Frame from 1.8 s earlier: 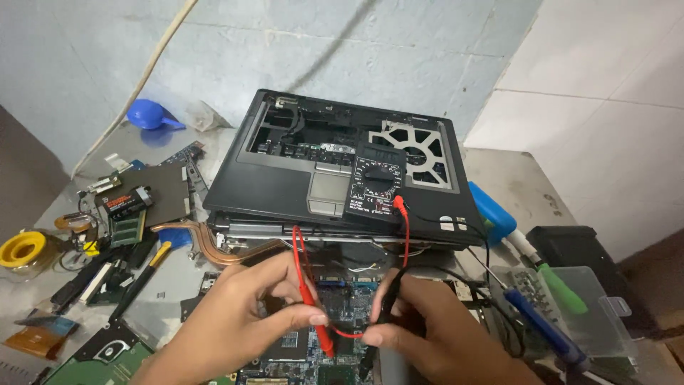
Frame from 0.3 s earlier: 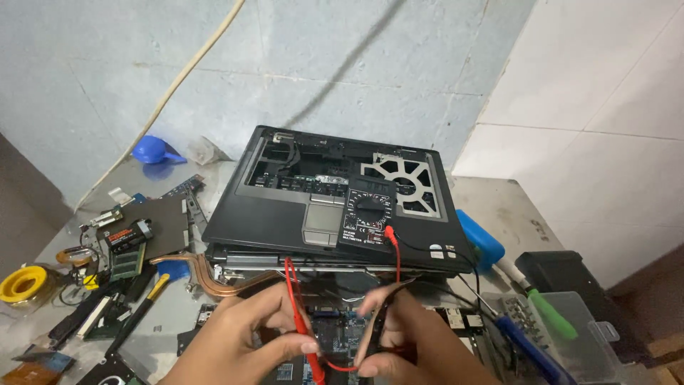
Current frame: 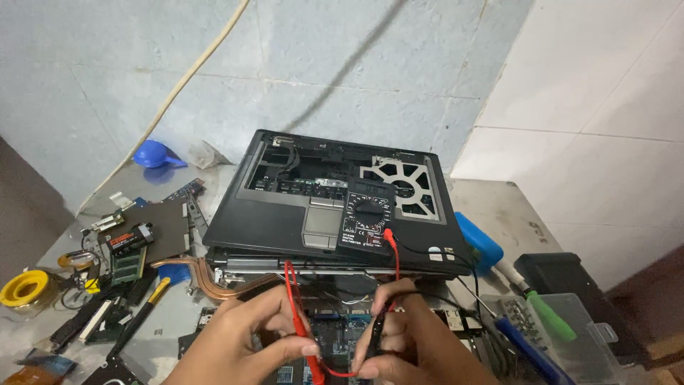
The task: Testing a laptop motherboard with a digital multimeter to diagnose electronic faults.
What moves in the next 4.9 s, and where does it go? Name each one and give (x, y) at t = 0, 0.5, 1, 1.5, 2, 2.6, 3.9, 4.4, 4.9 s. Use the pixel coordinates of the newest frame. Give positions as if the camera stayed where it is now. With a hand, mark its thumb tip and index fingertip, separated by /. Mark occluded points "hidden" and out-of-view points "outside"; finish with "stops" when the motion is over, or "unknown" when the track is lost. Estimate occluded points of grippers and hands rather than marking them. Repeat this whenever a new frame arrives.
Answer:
left hand: (318, 339)/(307, 333) (318, 337)/(301, 337) stops
right hand: (361, 359)/(373, 320) (371, 334)/(371, 321) (372, 353)/(358, 370) (369, 348)/(360, 371) (365, 343)/(360, 366) (370, 342)/(363, 368) (368, 339)/(358, 364) (368, 345)/(360, 366) (367, 352)/(369, 359)

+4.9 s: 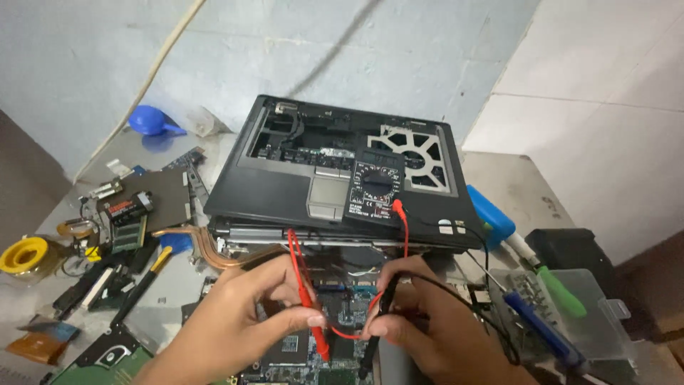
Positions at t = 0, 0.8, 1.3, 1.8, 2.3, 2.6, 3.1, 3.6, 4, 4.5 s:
red multimeter probe: (310, 310) (309, 306) (308, 307) (310, 307) (311, 310) (309, 308) (305, 309) (303, 306) (300, 304) (299, 301)
left hand: (323, 315)/(306, 311) (325, 310)/(323, 293) (324, 309)/(326, 286) (321, 304)/(320, 294) (323, 316)/(311, 309) (322, 313)/(304, 311) (321, 318)/(302, 312) (318, 317)/(295, 313) (315, 313)/(294, 309) (314, 313)/(295, 306)
right hand: (372, 322)/(374, 329) (370, 317)/(386, 319) (376, 313)/(376, 330) (377, 320)/(369, 326) (366, 324)/(380, 303) (374, 319)/(363, 336) (376, 324)/(369, 331) stops

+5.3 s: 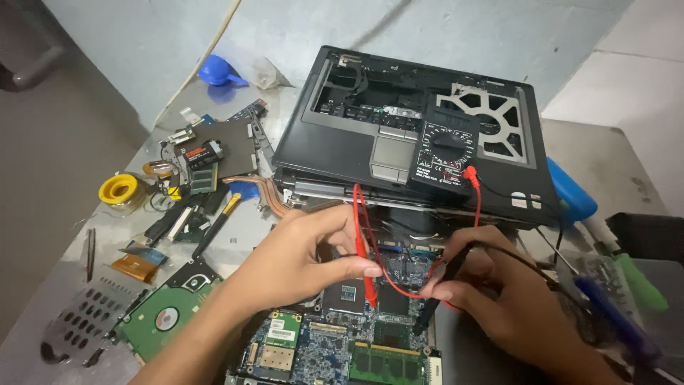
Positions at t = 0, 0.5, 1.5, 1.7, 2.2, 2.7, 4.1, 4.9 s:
left hand: (377, 272)/(361, 259) (378, 271)/(360, 259) (384, 273)/(366, 263) (385, 274)/(367, 265) (385, 275)/(366, 263) (389, 276)/(373, 267) (390, 275)/(384, 264) (389, 279)/(380, 266)
right hand: (440, 286)/(424, 290) (434, 288)/(428, 294) (434, 287)/(430, 291) (434, 287)/(432, 293) (432, 289)/(439, 279) (435, 285)/(434, 295) (425, 284)/(465, 293) (428, 290)/(441, 288)

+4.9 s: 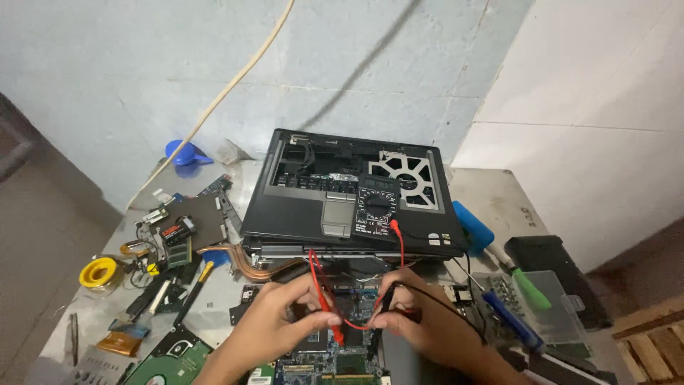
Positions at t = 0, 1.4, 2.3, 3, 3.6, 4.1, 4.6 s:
right hand: (374, 321)/(384, 318) (376, 323)/(380, 325) (379, 317)/(373, 327) (380, 315)/(369, 325) (373, 321)/(389, 323) (376, 320)/(378, 326) (373, 324)/(388, 325)

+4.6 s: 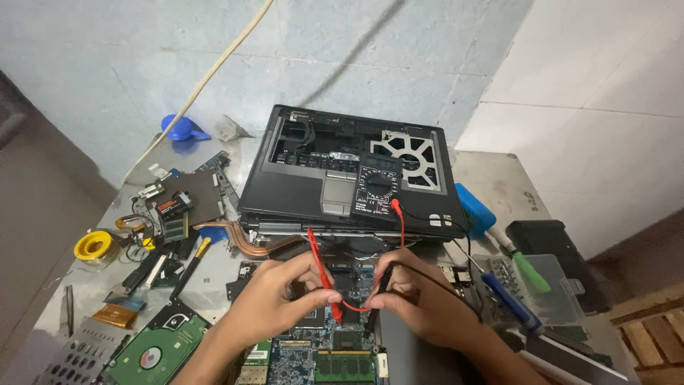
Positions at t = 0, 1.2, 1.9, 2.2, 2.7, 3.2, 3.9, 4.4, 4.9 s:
right hand: (371, 302)/(386, 304) (371, 306)/(377, 307) (371, 306)/(379, 299) (371, 301)/(383, 302) (372, 303)/(394, 299) (375, 299)/(369, 304) (372, 305)/(379, 298) (380, 297)/(370, 300) (378, 296)/(386, 304)

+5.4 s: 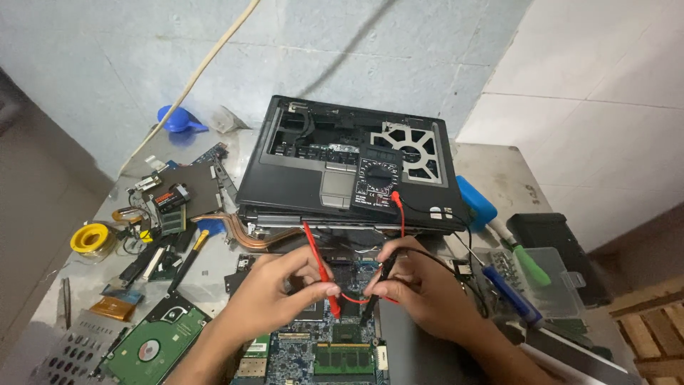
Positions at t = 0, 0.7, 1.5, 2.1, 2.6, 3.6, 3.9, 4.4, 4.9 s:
black multimeter probe: (378, 286) (379, 283) (381, 286) (380, 286) (379, 290) (381, 285) (386, 281) (381, 291) (374, 311)
right hand: (379, 284)/(369, 289) (378, 281)/(371, 286) (376, 285)/(403, 290) (377, 287)/(397, 291) (374, 289)/(400, 297) (377, 282)/(386, 278) (384, 275)/(387, 275) (377, 285)/(371, 291) (364, 321)/(378, 318)

